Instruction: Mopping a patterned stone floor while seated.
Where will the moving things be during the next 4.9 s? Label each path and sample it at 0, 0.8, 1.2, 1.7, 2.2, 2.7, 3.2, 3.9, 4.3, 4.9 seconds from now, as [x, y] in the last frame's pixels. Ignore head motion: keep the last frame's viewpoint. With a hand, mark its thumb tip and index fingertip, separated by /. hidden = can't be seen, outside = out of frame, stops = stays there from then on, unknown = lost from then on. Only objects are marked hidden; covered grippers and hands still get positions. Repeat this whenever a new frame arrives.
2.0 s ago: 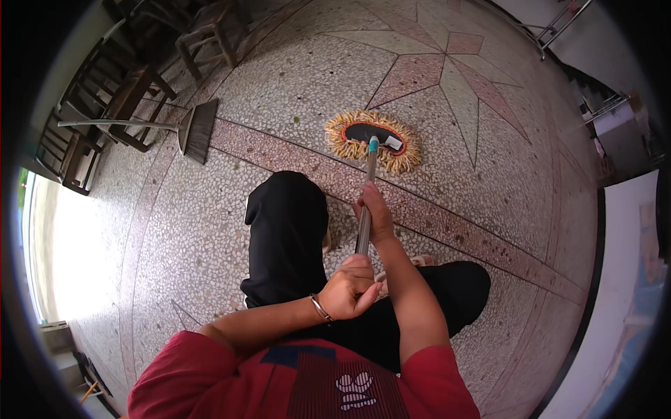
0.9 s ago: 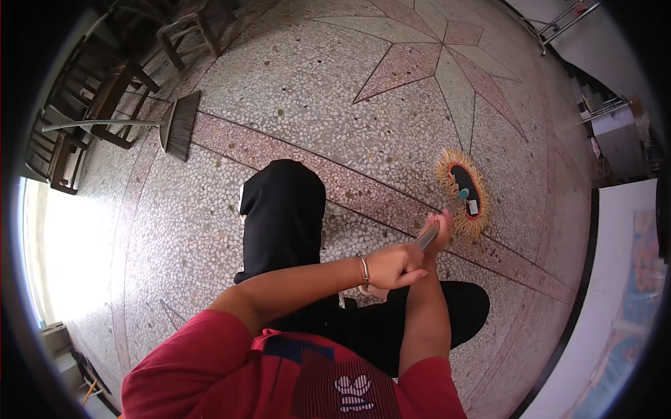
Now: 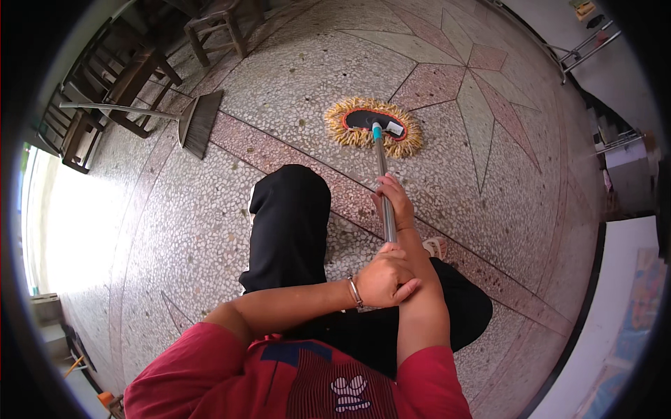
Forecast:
yellow fringed mop with metal handle: [377, 135] [451, 144] [363, 106] [483, 154] [469, 134] [364, 91] [493, 157] [453, 103] [407, 76] [502, 129]
left hand: [417, 283]/[405, 285] [431, 247]/[414, 255] [421, 245]/[412, 250] [458, 251]/[443, 249] [455, 214]/[437, 216] [433, 209]/[425, 215] [471, 246]/[457, 243] [451, 190]/[433, 194] [464, 172]/[455, 180] [485, 185]/[470, 183]
right hand: [375, 195]/[380, 192] [415, 183]/[423, 184] [362, 174]/[367, 170] [451, 192]/[456, 193] [434, 165]/[441, 167] [365, 155]/[366, 152] [459, 190]/[465, 191] [419, 145]/[426, 145] [399, 129]/[400, 128] [469, 154]/[473, 156]

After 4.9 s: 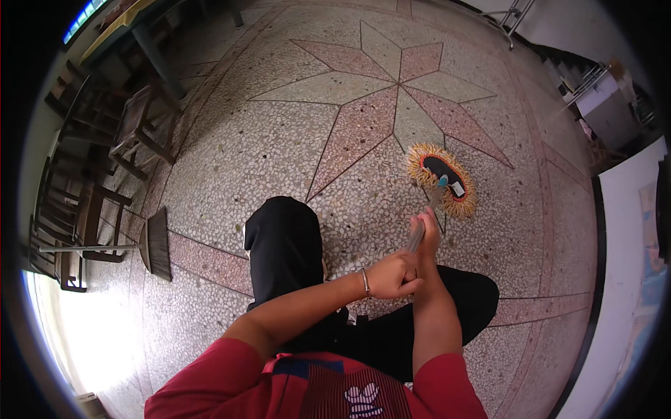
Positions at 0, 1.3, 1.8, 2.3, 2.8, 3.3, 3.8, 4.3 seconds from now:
yellow fringed mop with metal handle: [442, 183] [460, 165] [453, 142] [356, 108] [443, 123] [443, 133] [361, 108] [450, 116]
left hand: [420, 282]/[402, 283] [436, 260]/[420, 261] [432, 230]/[414, 234] [412, 208]/[401, 219] [454, 222]/[440, 225] [427, 216]/[408, 218] [421, 212]/[412, 220] [457, 199]/[444, 202]
right hand: [413, 218]/[417, 218] [425, 203]/[430, 202] [419, 181]/[423, 182] [352, 170]/[354, 166] [426, 169]/[430, 169] [413, 173]/[417, 173] [364, 169]/[367, 165] [429, 159]/[433, 157]

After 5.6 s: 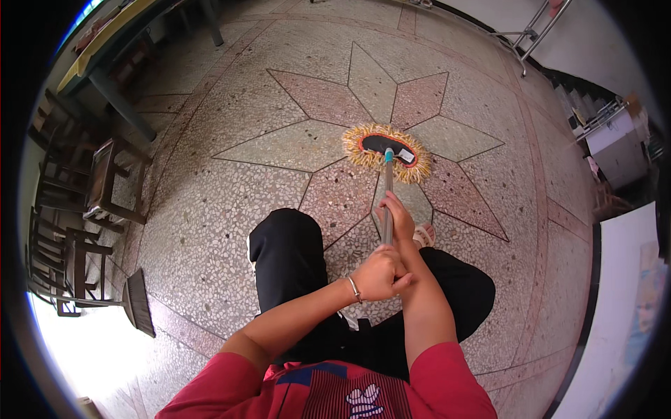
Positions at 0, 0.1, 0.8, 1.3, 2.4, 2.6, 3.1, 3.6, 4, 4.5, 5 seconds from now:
yellow fringed mop with metal handle: [389, 159] [417, 165] [337, 128] [380, 119] [281, 125] [292, 114] [417, 129] [369, 127] [290, 142] [385, 115] [444, 121]
left hand: [409, 277]/[393, 282] [418, 279]/[402, 281] [380, 242]/[368, 254] [421, 224]/[408, 231] [375, 217]/[369, 226] [382, 197]/[376, 207] [411, 211]/[393, 217] [406, 222]/[389, 237] [388, 253]/[379, 261] [425, 221]/[410, 226] [424, 184]/[408, 189]
right hand: [376, 212]/[381, 207] [398, 215]/[404, 212] [331, 193]/[335, 189] [374, 176]/[378, 173] [305, 190]/[306, 185] [317, 173]/[317, 169] [399, 172]/[404, 170] [370, 179]/[375, 176] [319, 203]/[319, 199] [382, 172]/[384, 169] [413, 158]/[417, 157]

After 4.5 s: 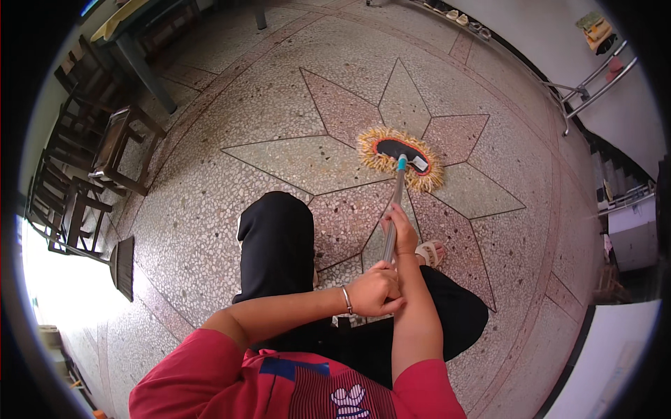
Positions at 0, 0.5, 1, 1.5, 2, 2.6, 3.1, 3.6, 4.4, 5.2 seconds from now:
yellow fringed mop with metal handle: [402, 166] [466, 186] [393, 117] [480, 150] [485, 141] [410, 84] [491, 132] [487, 118] [461, 79] [446, 71]
left hand: [402, 301]/[385, 301] [417, 260]/[398, 260] [413, 221]/[399, 230] [462, 222]/[446, 223] [457, 193]/[441, 191] [450, 167]/[439, 172] [469, 183]/[455, 180] [467, 157]/[454, 155] [480, 136]/[471, 137] [458, 129]/[452, 130]
right hand: [383, 222]/[386, 219] [423, 213]/[427, 213] [374, 176]/[379, 172] [447, 186]/[452, 186] [444, 169]/[448, 169] [397, 136]/[398, 134] [456, 163]/[461, 162] [448, 143]/[453, 143] [442, 118]/[444, 116] [426, 112]/[427, 109]

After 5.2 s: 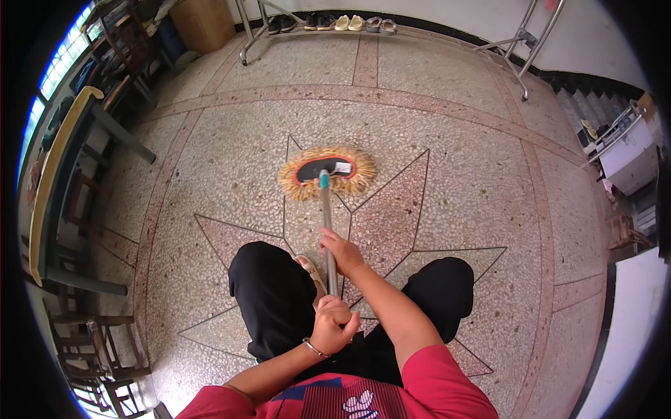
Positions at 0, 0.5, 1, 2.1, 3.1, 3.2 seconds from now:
yellow fringed mop with metal handle: [324, 182] [317, 171] [463, 203] [437, 151] [512, 158] [518, 162]
left hand: [357, 313]/[347, 324] [373, 286]/[363, 296] [415, 296]/[397, 295] [435, 247]/[420, 251] [494, 216]/[486, 216] [499, 215]/[491, 215]
right hand: [326, 248]/[326, 243] [326, 233]/[326, 228] [424, 240]/[428, 239] [410, 201]/[413, 199] [473, 189]/[476, 186] [479, 190]/[481, 186]

